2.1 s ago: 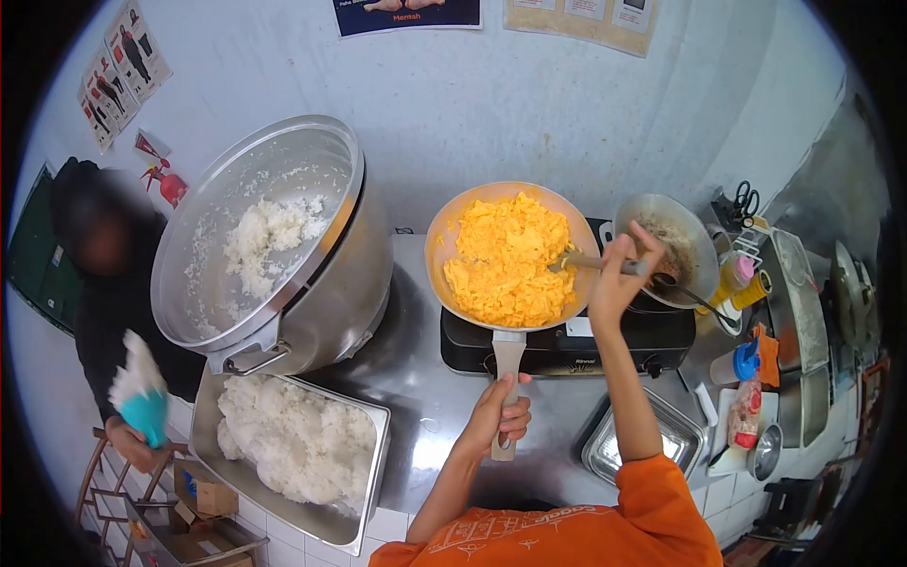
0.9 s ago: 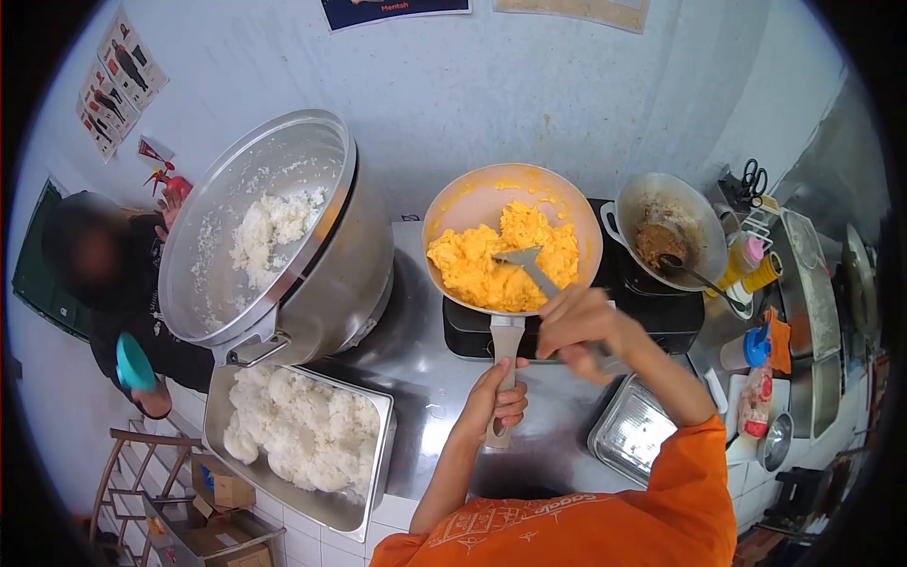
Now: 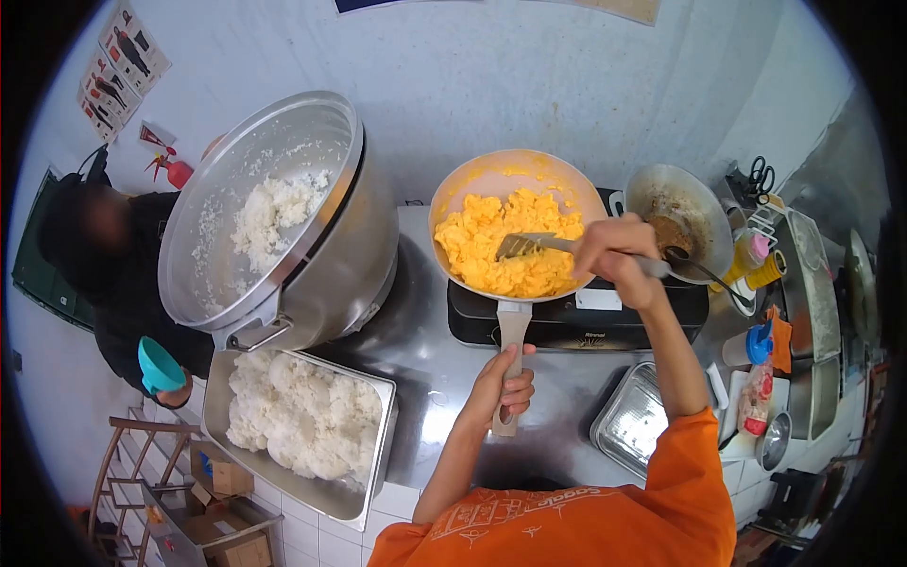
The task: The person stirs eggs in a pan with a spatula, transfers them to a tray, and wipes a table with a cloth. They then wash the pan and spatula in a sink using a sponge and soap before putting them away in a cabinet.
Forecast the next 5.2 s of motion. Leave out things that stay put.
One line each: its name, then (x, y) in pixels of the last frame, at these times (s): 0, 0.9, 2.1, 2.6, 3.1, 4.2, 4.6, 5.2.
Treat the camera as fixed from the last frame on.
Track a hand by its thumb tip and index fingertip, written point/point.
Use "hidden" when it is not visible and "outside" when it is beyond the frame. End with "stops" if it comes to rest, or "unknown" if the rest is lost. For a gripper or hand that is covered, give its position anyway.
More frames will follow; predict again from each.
gray slotted spatula: (574, 249) (594, 164) (540, 208) (589, 183) (524, 202) (598, 173) (506, 165) (581, 215)
scrambled eggs: (509, 245) (512, 241) (502, 234) (519, 230) (514, 236) (516, 228) (516, 238) (509, 226)
right hand: (595, 276)/(580, 283) (580, 103)/(573, 119) (577, 160)/(549, 180) (656, 150)/(620, 157) (544, 165)/(526, 198) (624, 141)/(627, 139) (528, 101)/(510, 115) (651, 169)/(607, 197)

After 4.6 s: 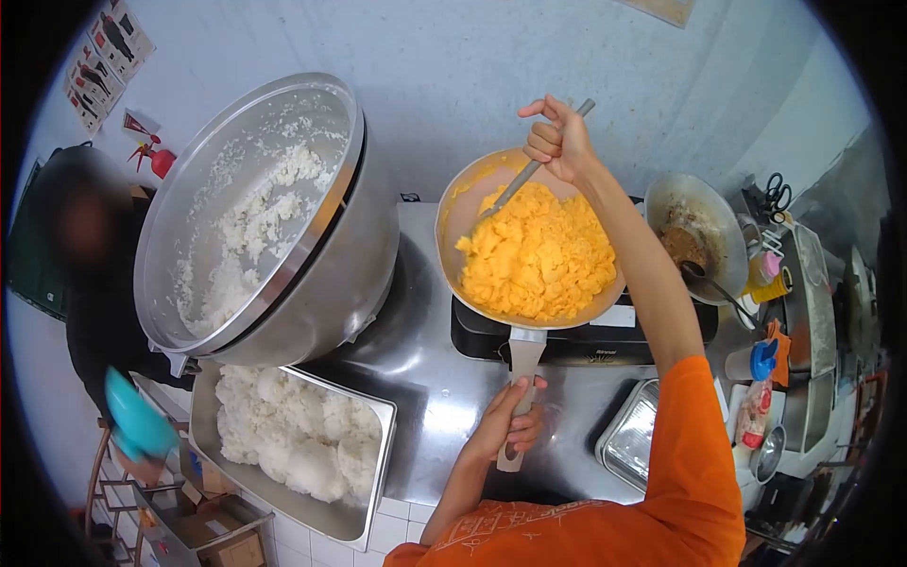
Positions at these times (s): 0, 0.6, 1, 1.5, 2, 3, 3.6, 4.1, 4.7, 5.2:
beige frying pan: (530, 240) (539, 241) (540, 241) (544, 239) (541, 236) (537, 236) (536, 238) (532, 235) (537, 235) (551, 238)
gray slotted spatula: (529, 170) (632, 249) (607, 184) (614, 194) (611, 234) (604, 302) (658, 209) (614, 166) (594, 222) (627, 261)
left hand: (522, 377)/(544, 387) (523, 374)/(547, 381) (523, 376)/(547, 383) (523, 375)/(548, 382) (523, 373)/(547, 382) (522, 371)/(547, 377) (522, 371)/(548, 377) (524, 368)/(547, 379) (519, 368)/(547, 374) (493, 364)/(525, 377)
right hand: (557, 99)/(536, 113) (713, 205)/(663, 232) (671, 144)/(629, 164) (675, 165)/(638, 179) (662, 219)/(624, 225) (670, 298)/(628, 304) (754, 197)/(718, 174) (646, 127)/(627, 129) (665, 186)/(631, 210) (699, 250)/(661, 256)

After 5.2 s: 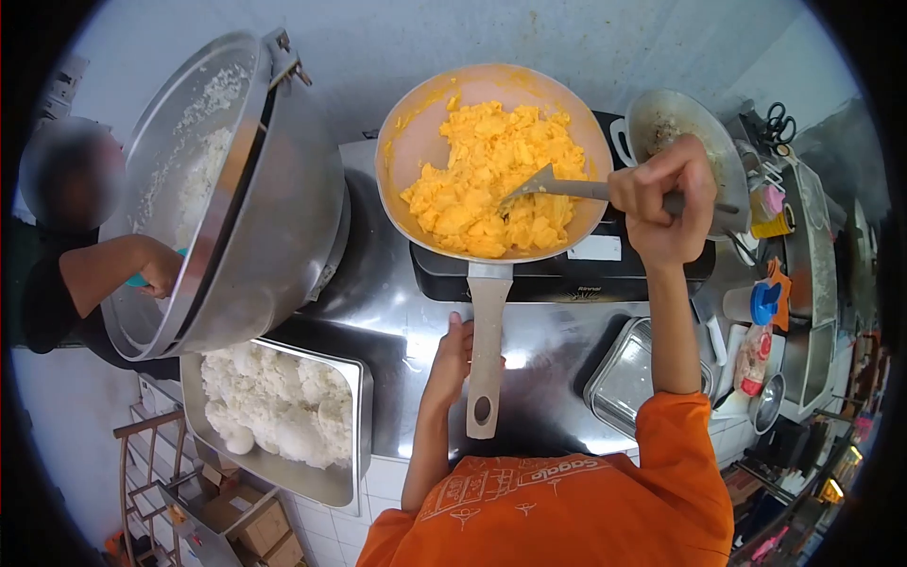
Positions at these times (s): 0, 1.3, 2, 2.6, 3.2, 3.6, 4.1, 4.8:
beige frying pan: (493, 164) (556, 199) (701, 456) (752, 473) (783, 454) (792, 437) (795, 425) (799, 433)
gray slotted spatula: (602, 191) (791, 233) (819, 426) (795, 413) (768, 377) (757, 377) (777, 392) (780, 377)
scrambled eggs: (495, 177) (606, 226) (713, 476) (763, 469) (776, 441) (780, 424) (747, 404) (751, 408)
left hand: (457, 313)/(497, 324) (418, 366)/(458, 354) outside (733, 539)/(720, 542) (778, 505)/(762, 510) (803, 479)/(782, 489) (815, 451)/(793, 468) (833, 448)/(814, 461)
right hand: (704, 180)/(651, 185) (847, 220)/(837, 216) (865, 400)/(857, 403) (828, 386)/(811, 399) (787, 350)/(780, 359) (768, 354)/(765, 365) (794, 362)/(795, 367) (804, 346)/(802, 342)

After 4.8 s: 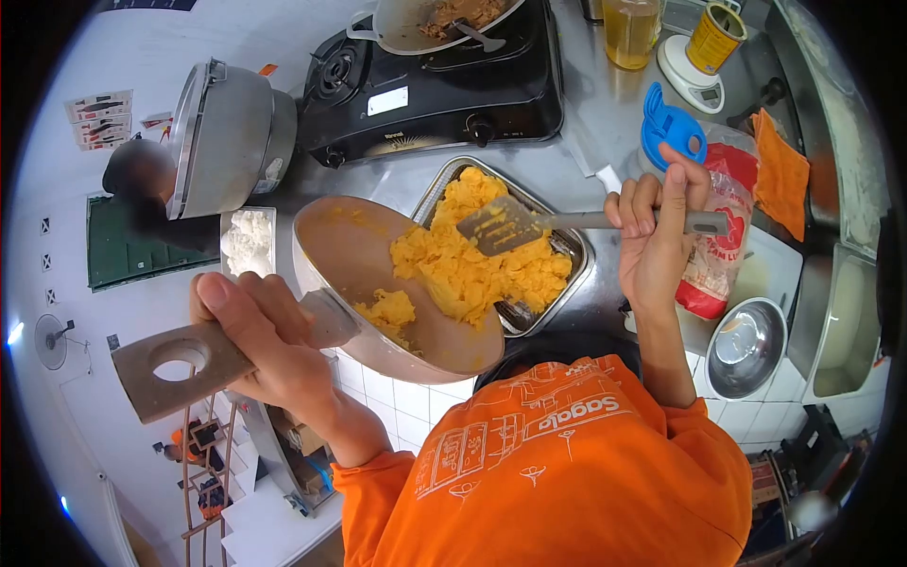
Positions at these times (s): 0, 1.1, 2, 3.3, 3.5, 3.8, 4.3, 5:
beige frying pan: (397, 291) (438, 277) (382, 312) (366, 312) (368, 306) (374, 301) (362, 283) (357, 269)
gray slotted spatula: (584, 220) (525, 257) (488, 243) (440, 308) (435, 350) (427, 292) (480, 312) (455, 313)
scrambled eggs: (478, 252) (487, 233) (481, 255) (474, 249) stops
left hand: (205, 275)/(251, 307) (200, 229)/(265, 300) (147, 314)/(203, 366) (172, 418)/(217, 424) (174, 403)/(221, 413) (169, 402)/(214, 410) (158, 407)/(199, 416) (164, 412)/(205, 410)
right hand: (683, 171)/(662, 155) (544, 204)/(523, 199) (469, 188)/(454, 178) (427, 238)/(383, 266) (415, 271)/(355, 280) (454, 263)/(385, 254) (608, 300)/(549, 302) (519, 347)/(502, 347)

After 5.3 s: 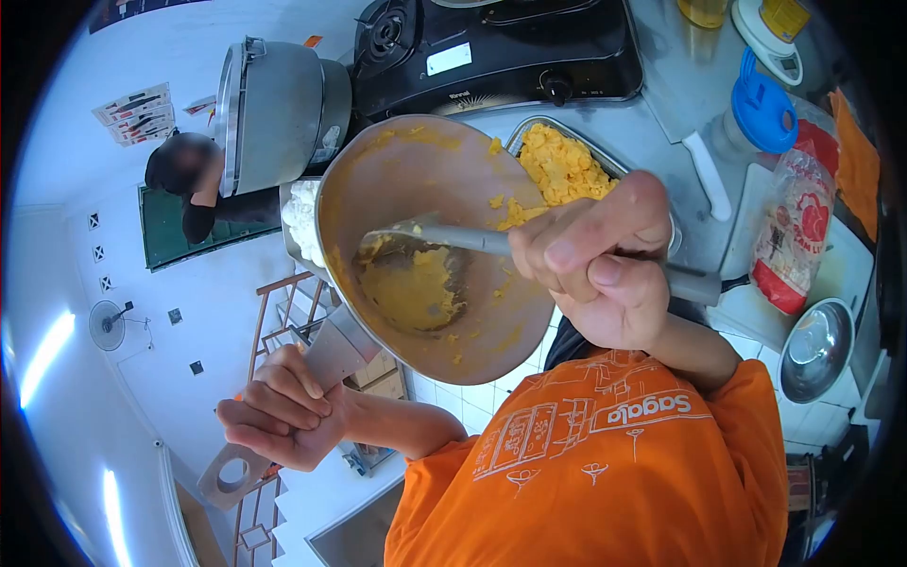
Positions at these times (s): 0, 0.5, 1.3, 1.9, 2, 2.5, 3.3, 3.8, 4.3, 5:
beige frying pan: (435, 251) (443, 272) (446, 276) (451, 268) (452, 270) (456, 257) (453, 280) (430, 313) (438, 356) (428, 384)
gray slotted spatula: (510, 245) (539, 190) (537, 195) (541, 232) (535, 228) (509, 197) (467, 298) (436, 334) (498, 332) (517, 296)
left hand: (222, 430)/(268, 424) (232, 457)/(275, 449) (248, 466)/(290, 452) (246, 470)/(292, 454) (247, 472)/(292, 454) (246, 475)/(289, 457) (265, 488)/(308, 461) (248, 499)/(292, 484) (242, 482)/(288, 480) (245, 469)/(292, 476)
right hand: (607, 274)/(578, 265) (614, 110)/(594, 104) (590, 101)/(576, 98) (578, 124)/(559, 123) (578, 126)/(556, 121) (600, 92)/(548, 39) (426, 275)/(350, 264) (431, 340)/(358, 331) (473, 324)/(383, 287) (491, 280)/(414, 220)

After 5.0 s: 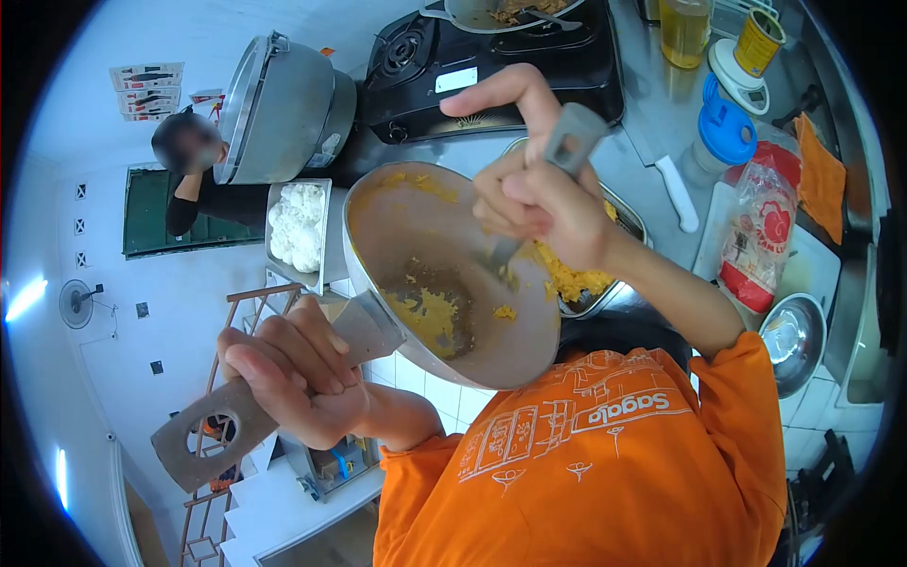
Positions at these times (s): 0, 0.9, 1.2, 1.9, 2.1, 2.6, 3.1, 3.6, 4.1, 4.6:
beige frying pan: (451, 276) (444, 292) (431, 284) (382, 322) (384, 335) (402, 327) (420, 300) (424, 274) (428, 252) (436, 248)
gray slotted spatula: (533, 198) (509, 257) (534, 296) (558, 294) (560, 281) (522, 236) (479, 209) (428, 198) (414, 183) (488, 230)
left hand: (232, 356)/(281, 383) (238, 329)/(288, 369) (231, 328)/(283, 360) (225, 392)/(283, 406) (241, 408)/(300, 427) (243, 442)/(294, 450) (210, 429)/(253, 438) (193, 425)/(234, 430) (198, 391)/(243, 401) (205, 390)/(248, 390)
right hand: (511, 190)/(464, 128) (494, 253)/(404, 221) (534, 212)/(433, 220) (617, 321)/(597, 293) (616, 327)/(606, 306) (592, 279)/(593, 258) (567, 237)/(566, 209) (502, 168)/(490, 143) (471, 123)/(459, 103) (486, 239)/(487, 251)

